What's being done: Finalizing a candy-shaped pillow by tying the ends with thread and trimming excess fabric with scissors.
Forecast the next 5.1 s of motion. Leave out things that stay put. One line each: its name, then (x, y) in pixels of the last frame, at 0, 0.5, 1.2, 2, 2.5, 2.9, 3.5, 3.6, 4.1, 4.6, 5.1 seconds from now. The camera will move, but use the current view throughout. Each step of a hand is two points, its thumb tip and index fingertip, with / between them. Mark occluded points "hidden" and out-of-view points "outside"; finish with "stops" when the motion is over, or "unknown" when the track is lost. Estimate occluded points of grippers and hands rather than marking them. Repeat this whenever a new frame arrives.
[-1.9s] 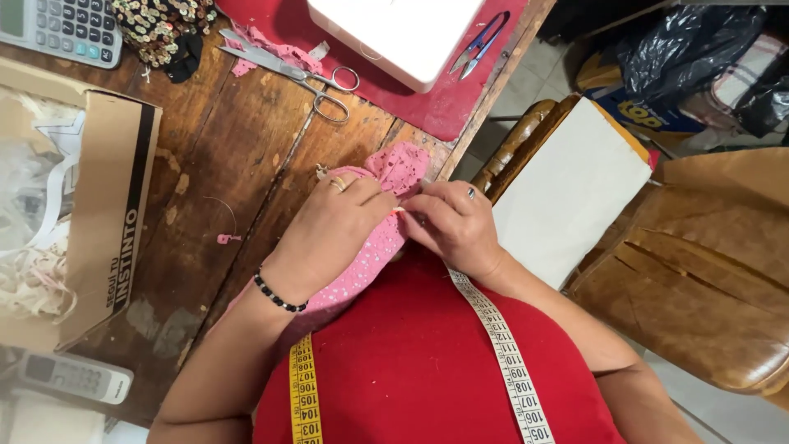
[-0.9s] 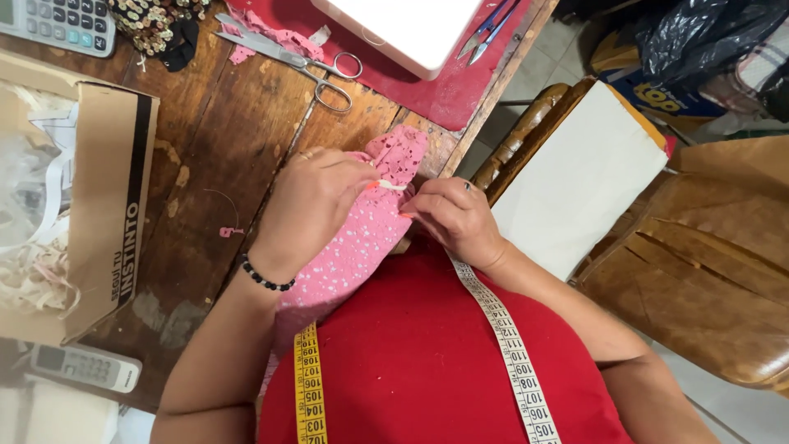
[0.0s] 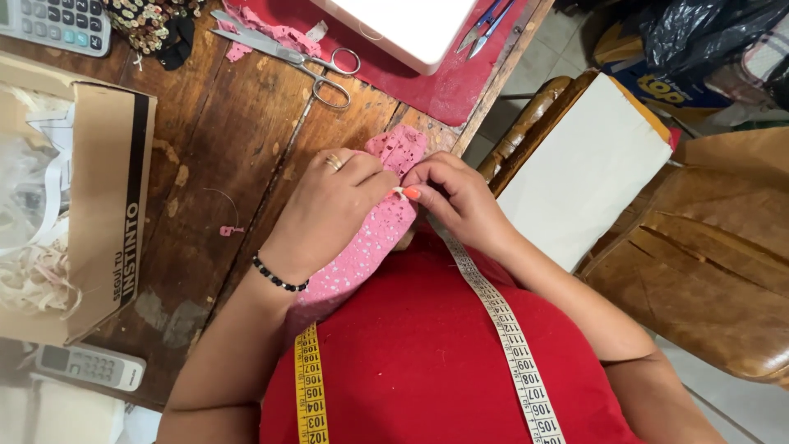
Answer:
pink candy-shaped pillow: (335, 259) (338, 258) (332, 253) (330, 257) (329, 257) (331, 256) (302, 243) (298, 242) (298, 244) (300, 241) (293, 245)
left hand: (387, 190)/(390, 185) (390, 195)/(391, 192) (361, 169)/(363, 162) (374, 165)/(380, 158) (379, 164)/(380, 160) (374, 172)/(381, 171) (402, 205)/(407, 195) (401, 203)/(402, 196) (387, 197)/(403, 185) (387, 198)/(396, 193) (388, 193)/(396, 188)
right hand: (409, 188)/(409, 187) (400, 202)/(406, 204) (425, 213)/(424, 212) (415, 192)/(395, 185) (409, 212)/(402, 212) (417, 207)/(414, 205) (394, 154)/(408, 147) (395, 164)/(399, 155) (420, 200)/(409, 188) (401, 163)/(408, 162) (402, 148)/(405, 134)

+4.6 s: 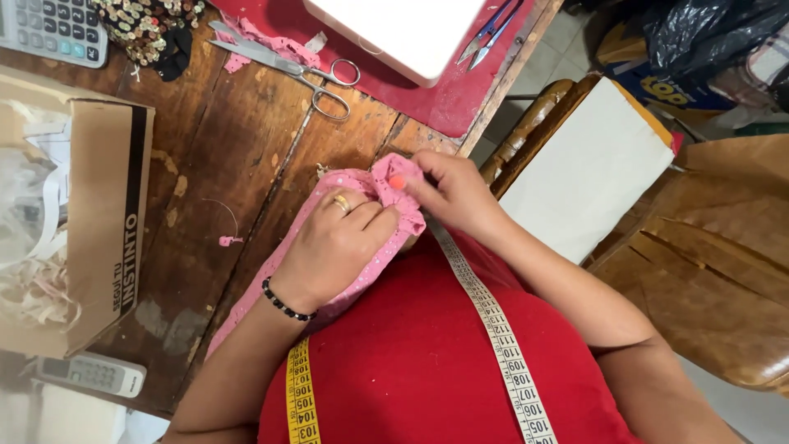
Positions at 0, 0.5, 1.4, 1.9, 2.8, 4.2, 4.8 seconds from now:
pink candy-shaped pillow: (300, 259) (293, 263) (314, 301) (315, 294) (289, 291) (286, 314) (314, 303)
short white cord: hidden hidden (365, 206) (379, 196) (373, 192) (400, 191) (402, 205)
left hand: (387, 217)/(396, 211) (388, 212)/(396, 207) (353, 196)/(348, 188) (348, 168)/(345, 174) (340, 173)/(341, 169) (289, 296)/(318, 264) (367, 169)/(363, 177)
right hand: (401, 180)/(408, 179) (403, 166)/(406, 152) (367, 232)/(369, 209) (397, 241)/(392, 235) (402, 205)/(404, 212) (413, 227)/(420, 187) (421, 242)/(426, 236)

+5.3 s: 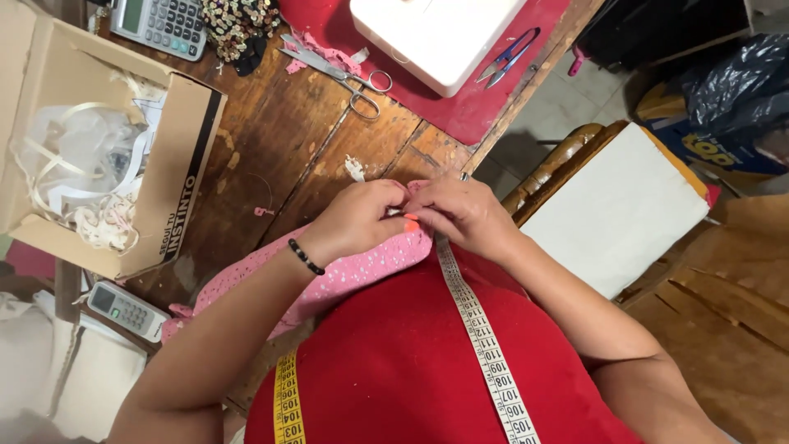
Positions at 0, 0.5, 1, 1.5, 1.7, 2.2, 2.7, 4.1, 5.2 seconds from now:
short white cord: (401, 212) (415, 205) (421, 218) (427, 215) (424, 215) (417, 216) (411, 213) stops
left hand: (410, 225)/(396, 217) (411, 209)/(412, 203) (411, 215)/(410, 220) (417, 218)/(418, 218) (418, 227)/(406, 222) (439, 253)/(437, 254) (401, 200)/(399, 189) (418, 247)/(414, 191) (401, 204)/(415, 201)
right hand: (409, 212)/(406, 210) (418, 218)/(425, 209) (416, 214)/(422, 210) (420, 222)/(432, 216) (431, 214)/(433, 205) (411, 194)/(419, 187) (452, 213)/(455, 208) (432, 206)/(444, 200) (422, 246)/(431, 207)

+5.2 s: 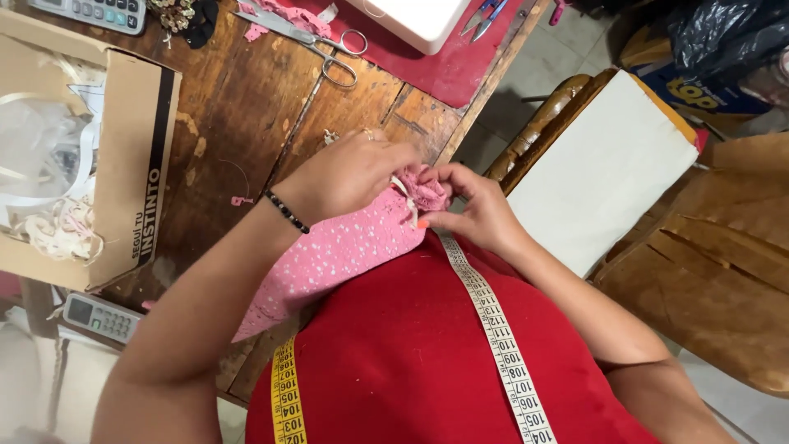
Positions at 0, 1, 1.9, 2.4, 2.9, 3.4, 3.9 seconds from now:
pink candy-shaped pillow: (308, 257) (295, 249) (286, 243) (291, 235) (261, 279) stops
short white cord: (407, 199) (407, 199) (407, 199) (407, 199) (375, 187) (341, 165) (341, 165)
left hand: (390, 180)/(405, 175) (384, 144)/(417, 143) (410, 151)/(441, 144) (335, 185)/(328, 125) (283, 330)/(203, 272) (357, 253)/(325, 176) (356, 255)/(330, 182)
right hand: (417, 224)/(423, 181) (431, 180)/(431, 168) (439, 161)/(422, 135) (466, 144)/(465, 154) (422, 196)/(418, 192) (377, 144)/(374, 126) (382, 150)/(390, 131)

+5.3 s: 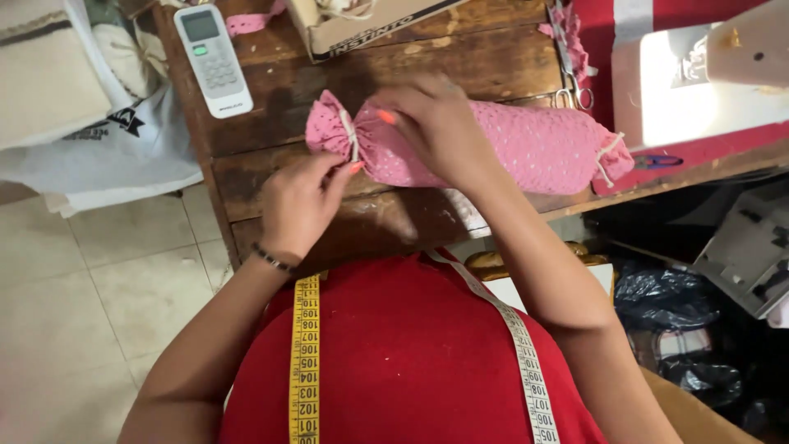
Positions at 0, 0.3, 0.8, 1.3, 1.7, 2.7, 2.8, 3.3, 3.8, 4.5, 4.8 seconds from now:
pink candy-shaped pillow: (475, 146) (465, 144) (466, 137) (466, 135) (472, 142) (469, 148) (467, 150) (450, 159) (451, 161) (453, 148) (454, 146)
left hand: (356, 168)/(344, 163) (353, 158)/(343, 171) (348, 164)/(348, 165) (294, 148)/(291, 148) (357, 139)/(357, 133) (332, 116)/(330, 107) (337, 111)/(330, 104) (328, 164)/(329, 137) (335, 154)/(330, 138) (345, 136)/(340, 128) (336, 152)/(341, 140)
right hand: (377, 114)/(371, 100) (341, 127)/(345, 118) (359, 118)/(364, 113) (350, 132)/(359, 126) (360, 131)/(368, 125) (364, 146)/(369, 140) (365, 146)/(368, 138) (318, 148)/(327, 123) (353, 157)/(330, 137) (340, 148)/(349, 146) (341, 140)/(351, 139)

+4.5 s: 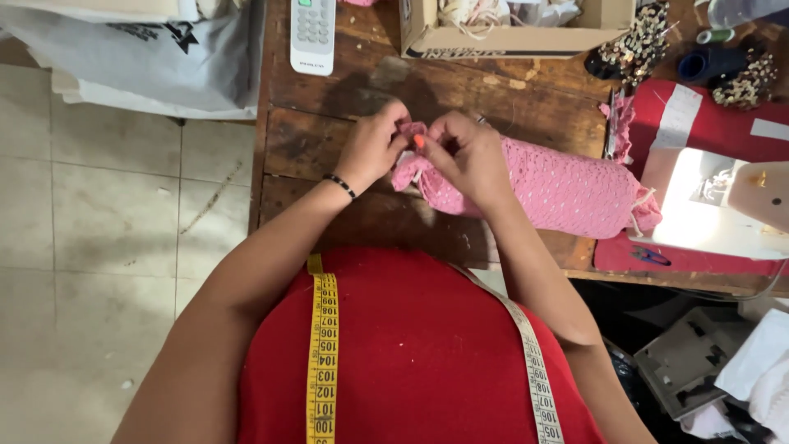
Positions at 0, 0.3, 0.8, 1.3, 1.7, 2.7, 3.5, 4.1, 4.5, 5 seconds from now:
pink candy-shaped pillow: (528, 183) (530, 182) (532, 181) (543, 181) (541, 184) (549, 187) (539, 181) (533, 181) (509, 171) (505, 157)
left hand: (411, 133)/(409, 124) (395, 144)/(403, 135) (375, 128)/(367, 125) (387, 149)/(375, 146) (400, 152)/(402, 142) (430, 182)/(419, 170) (374, 202)/(369, 186) (483, 219)/(497, 167) (432, 212)/(468, 146) (445, 221)/(475, 105)
right hand: (418, 144)/(427, 145) (424, 137)/(433, 140) (451, 105)/(437, 106) (436, 123)/(433, 112) (445, 138)/(444, 113) (450, 203)/(454, 132) (432, 205)/(434, 131) (665, 200)/(672, 182) (577, 192)/(605, 156) (521, 224)/(542, 130)

